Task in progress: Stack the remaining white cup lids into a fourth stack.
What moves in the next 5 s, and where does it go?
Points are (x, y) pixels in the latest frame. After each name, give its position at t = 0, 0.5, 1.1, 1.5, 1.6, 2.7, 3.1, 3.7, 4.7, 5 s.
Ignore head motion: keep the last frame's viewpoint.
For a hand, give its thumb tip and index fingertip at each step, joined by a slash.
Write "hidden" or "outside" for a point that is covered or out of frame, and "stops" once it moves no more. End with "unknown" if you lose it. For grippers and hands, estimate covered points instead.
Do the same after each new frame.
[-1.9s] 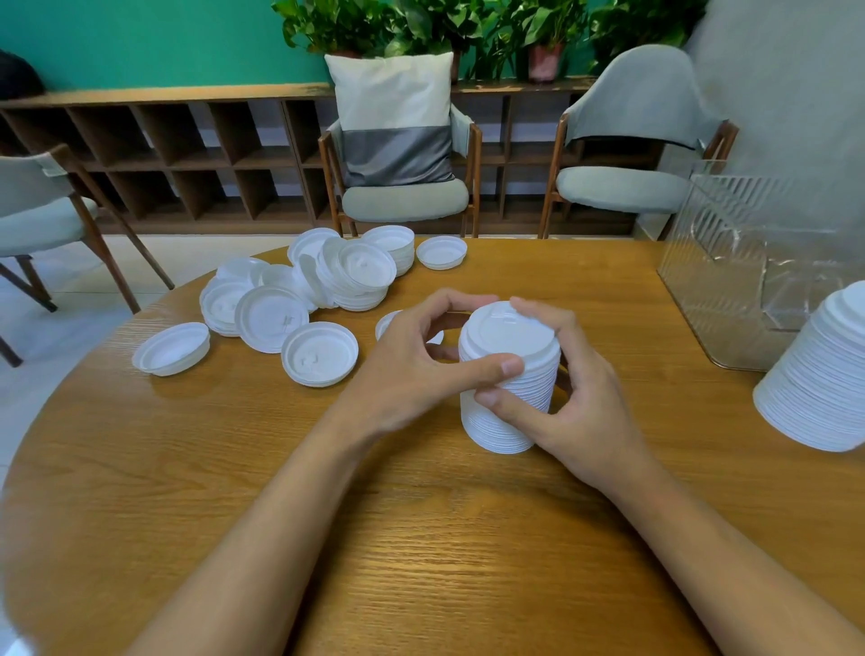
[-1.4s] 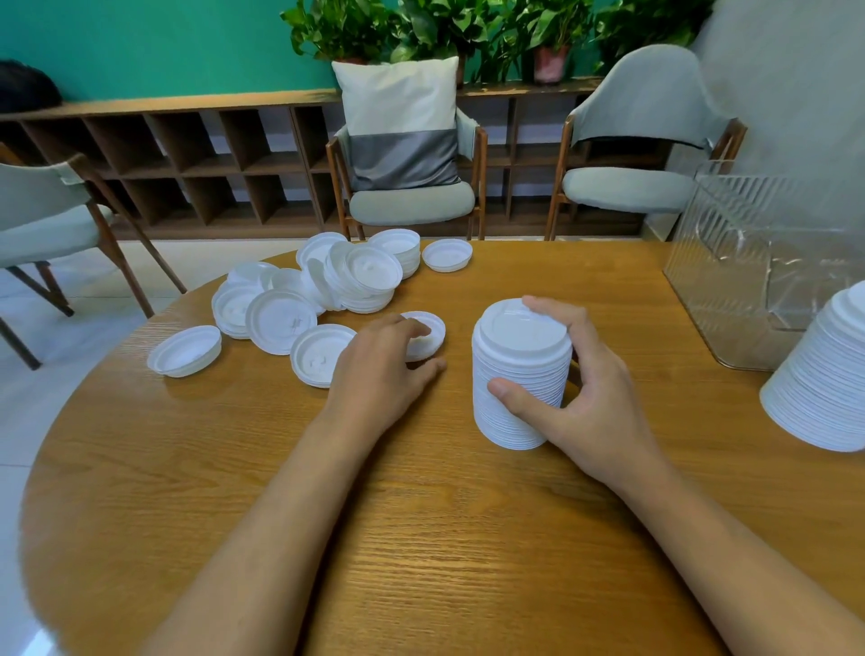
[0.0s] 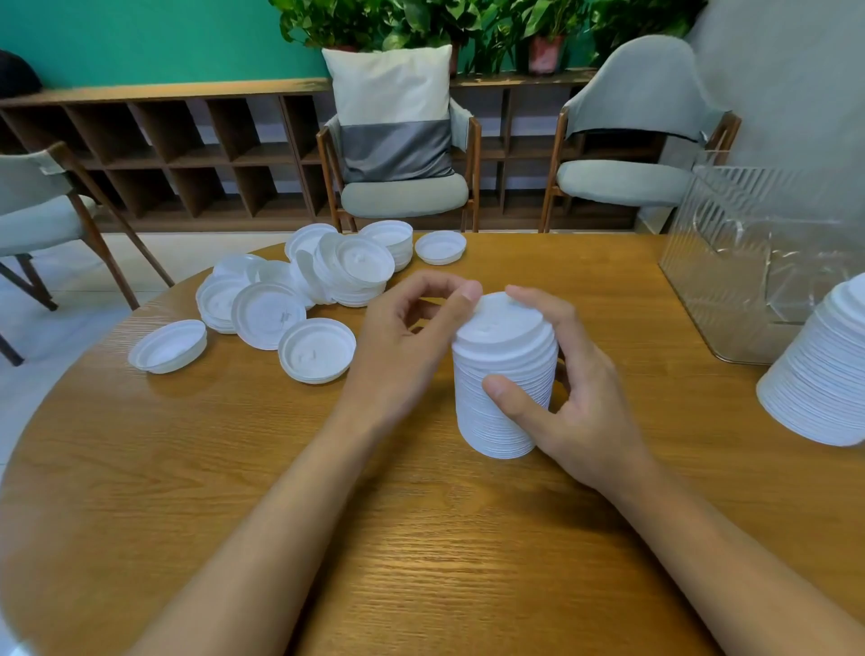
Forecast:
tall stack of white cup lids: (504, 380) (503, 379) (503, 380) (503, 381) (504, 381) (449, 372) (414, 357) (438, 354) stops
white cup lid: (500, 323) (503, 325) (503, 323) (503, 328) (504, 329) (442, 321) (404, 309) (435, 306) hidden hidden
white cup lid: (318, 348) (318, 348) (318, 348) (318, 348) (318, 348) (310, 349) (314, 338) (352, 287) (408, 288) (409, 286)
left hand: (469, 288)/(474, 297) (479, 329)/(479, 261) (516, 345)/(486, 251) (499, 349)/(479, 256) (517, 350)/(487, 258) (339, 381)/(333, 366) (330, 378)/(338, 352) (325, 281)/(332, 262) (404, 239)/(432, 275) (436, 313)/(424, 248)
right hand: (492, 381)/(511, 295) (491, 378)/(517, 289) (489, 380)/(517, 295) (490, 378)/(521, 288) (491, 381)/(520, 291) (431, 392)/(459, 305) (392, 375)/(428, 292) (414, 364)/(451, 292) (416, 364)/(451, 274) (417, 365)/(457, 266)

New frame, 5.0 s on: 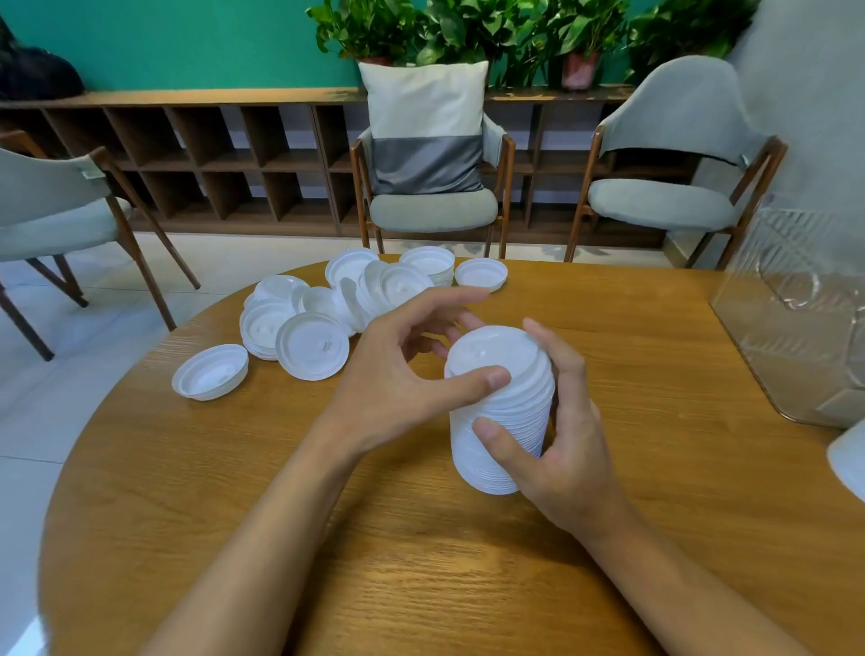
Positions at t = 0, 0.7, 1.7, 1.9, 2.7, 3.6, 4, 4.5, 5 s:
tall stack of white cup lids: (500, 415) (498, 419) (498, 418) (498, 417) (498, 419) (496, 425) (486, 428) stops
white cup lid: (493, 358) (498, 369) (499, 377) (500, 377) (498, 379) hidden hidden hidden hidden
white cup lid: (391, 406) (391, 406) (391, 406) (382, 391) (402, 342) (474, 368) (479, 373) stops
left hand: (502, 371)/(488, 298) (490, 390)/(477, 295) (438, 362)/(441, 346) (410, 406)/(397, 385) (406, 361)/(390, 305) (460, 380)/(454, 328) (482, 401)/(465, 325) (511, 396)/(488, 328) (513, 396)/(495, 336)
right hand: (480, 424)/(528, 323) (481, 420)/(517, 334) (470, 450)/(511, 358) (470, 451)/(509, 357) (483, 421)/(512, 352) (477, 420)/(511, 332) (467, 428)/(513, 325) (471, 426)/(505, 339) (469, 428)/(506, 327)

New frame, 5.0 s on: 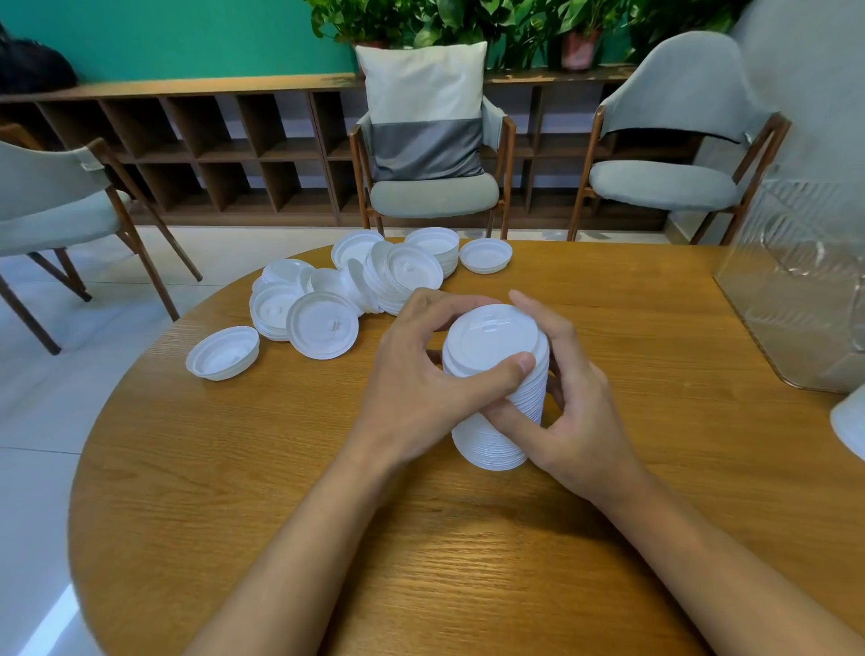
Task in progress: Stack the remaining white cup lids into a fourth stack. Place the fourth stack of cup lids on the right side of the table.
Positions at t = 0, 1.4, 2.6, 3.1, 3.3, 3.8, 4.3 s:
tall stack of white cup lids: (496, 394) (588, 409) outside outside outside outside hidden
white cup lid: (495, 341) (606, 362) outside outside outside outside hidden
left hand: (525, 360)/(505, 305) (497, 410)/(495, 381) outside outside outside (860, 529)/(829, 510) (440, 428)/(442, 424)
right hand: (482, 394)/(516, 297) (550, 455)/(623, 326) outside outside outside outside (520, 442)/(529, 398)

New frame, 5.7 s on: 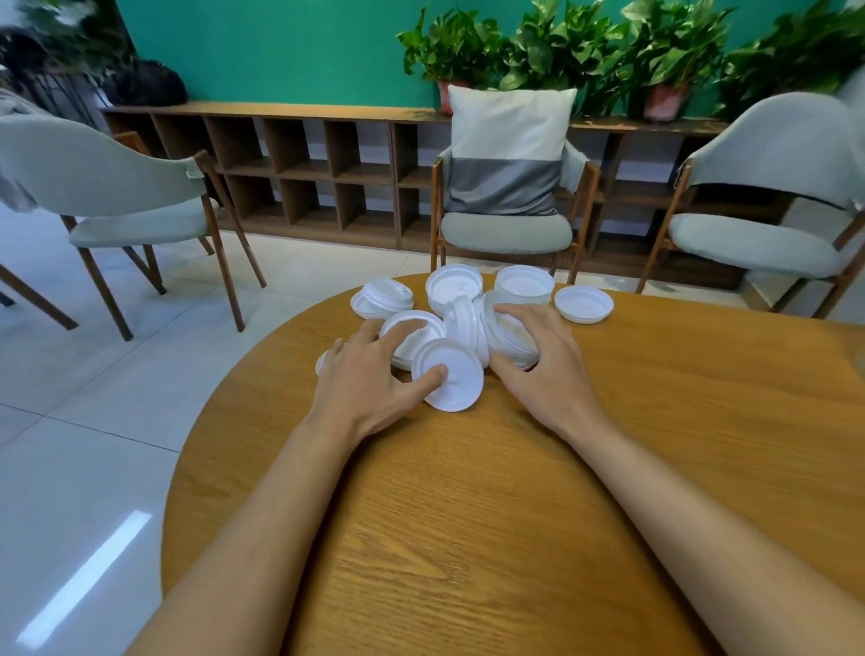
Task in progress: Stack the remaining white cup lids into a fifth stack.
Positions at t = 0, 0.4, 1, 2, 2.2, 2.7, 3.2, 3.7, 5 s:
white cup lid: (326, 363) (385, 396) (460, 404) stops
white cup lid: (447, 375) (521, 424) (596, 452) stops
short stack of upturned white lids: (412, 337) (486, 378) (560, 392) stops
tilted bunch of white lids: (466, 329) (545, 370) (597, 369) stops
short stack of white cup lids: (515, 335) (595, 378) (715, 436) (764, 523) (768, 523) (787, 500) (815, 506) outside outside
few nested white cup lids: hidden hidden (687, 402) (687, 402) (680, 404) (696, 420) (735, 422) (860, 518) outside
left hand: (444, 364)/(419, 317) (518, 417)/(491, 363) (609, 412)/(618, 384) (670, 457)/(694, 432) (656, 451)/(684, 437) (694, 458)/(688, 437) (728, 442)/(726, 388) (836, 478)/(842, 458) outside
right hand: (494, 356)/(494, 309) (579, 402)/(580, 357) (719, 458)/(718, 449) (790, 583)/(775, 489) (801, 580)/(786, 488) (812, 550)/(814, 468) (863, 563)/(839, 476) outside outside

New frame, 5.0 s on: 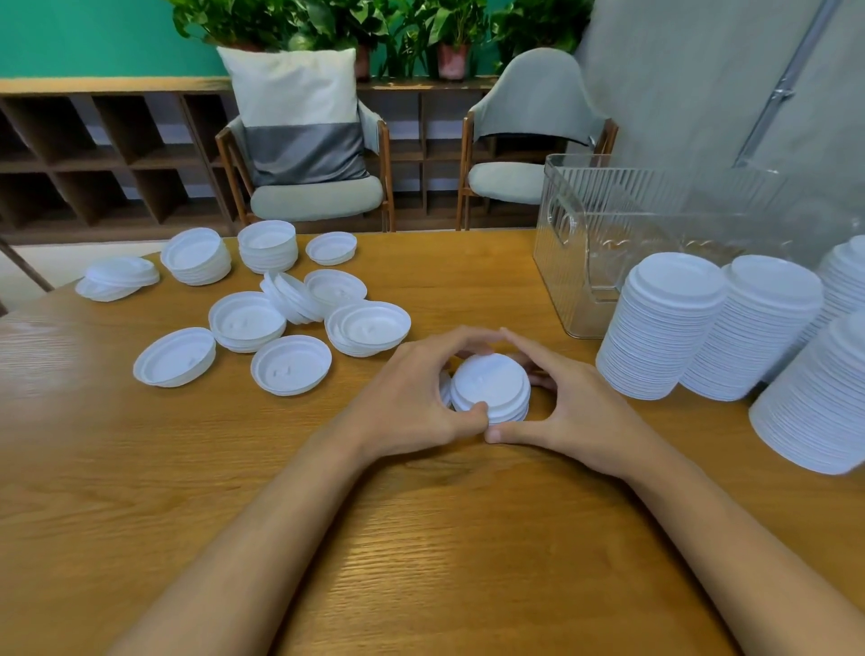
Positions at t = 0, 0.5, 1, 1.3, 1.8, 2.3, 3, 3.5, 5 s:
short stack of white cup lids: (491, 402) (496, 397) (496, 399) (488, 393) (461, 387) (449, 395) (430, 392) stops
few nested white cup lids: (489, 384) (496, 387) (496, 391) (488, 388) (461, 382) hidden hidden hidden hidden
few nested white cup lids: (445, 390) (445, 390) (445, 390) (412, 389) (392, 369) (421, 371) (435, 382) (431, 380) hidden
white cup lid: (374, 325) (374, 325) (374, 325) (374, 325) (374, 325) (374, 325) (374, 325) (362, 316) (417, 372)
left hand: (483, 407)/(500, 333) (489, 410)/(502, 345) (490, 417)/(499, 340) (444, 413)/(441, 350) (398, 386)/(389, 325) (415, 390)/(409, 329) (432, 410)/(421, 336) (362, 341)/(363, 308) (434, 366)/(418, 348)
right hand: (488, 444)/(497, 324) (493, 433)/(494, 350) (496, 436)/(495, 352) (486, 437)/(490, 345) (450, 426)/(454, 335) (432, 430)/(441, 319) (426, 430)/(430, 337) (414, 424)/(422, 341) (416, 418)/(420, 338)

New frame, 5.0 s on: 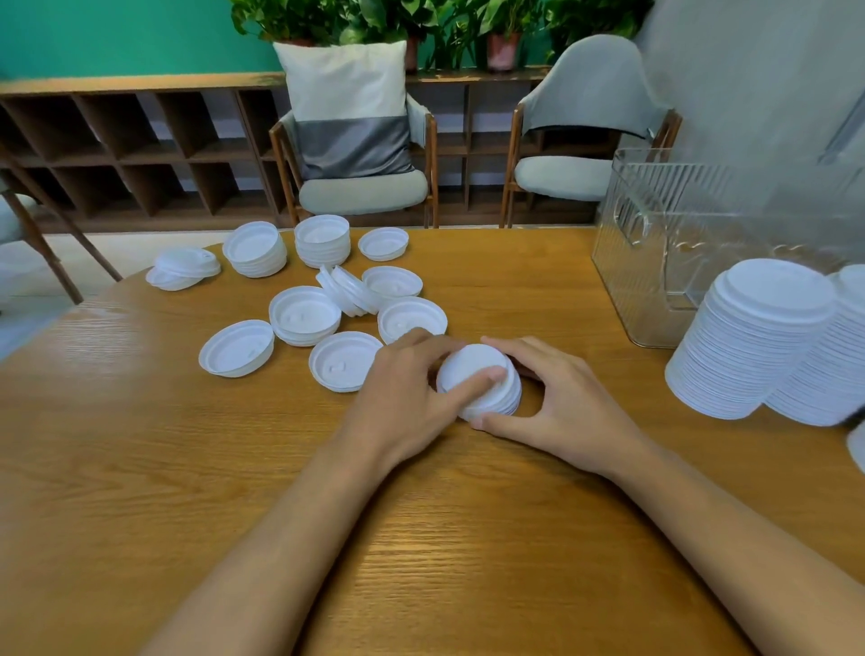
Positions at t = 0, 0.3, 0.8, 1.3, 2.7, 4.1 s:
white cup lid: (412, 321) (412, 321) (412, 321) (412, 321) (455, 350) (482, 379)
left hand: (496, 371)/(477, 351) (470, 404)/(473, 316) (492, 405)/(473, 318) (497, 410)/(479, 327) (429, 324)/(437, 292) (493, 408)/(481, 329)
right hand: (474, 423)/(479, 340) (476, 426)/(483, 322) (475, 428)/(484, 327) (479, 430)/(486, 329) (480, 417)/(491, 309) (481, 432)/(487, 326)

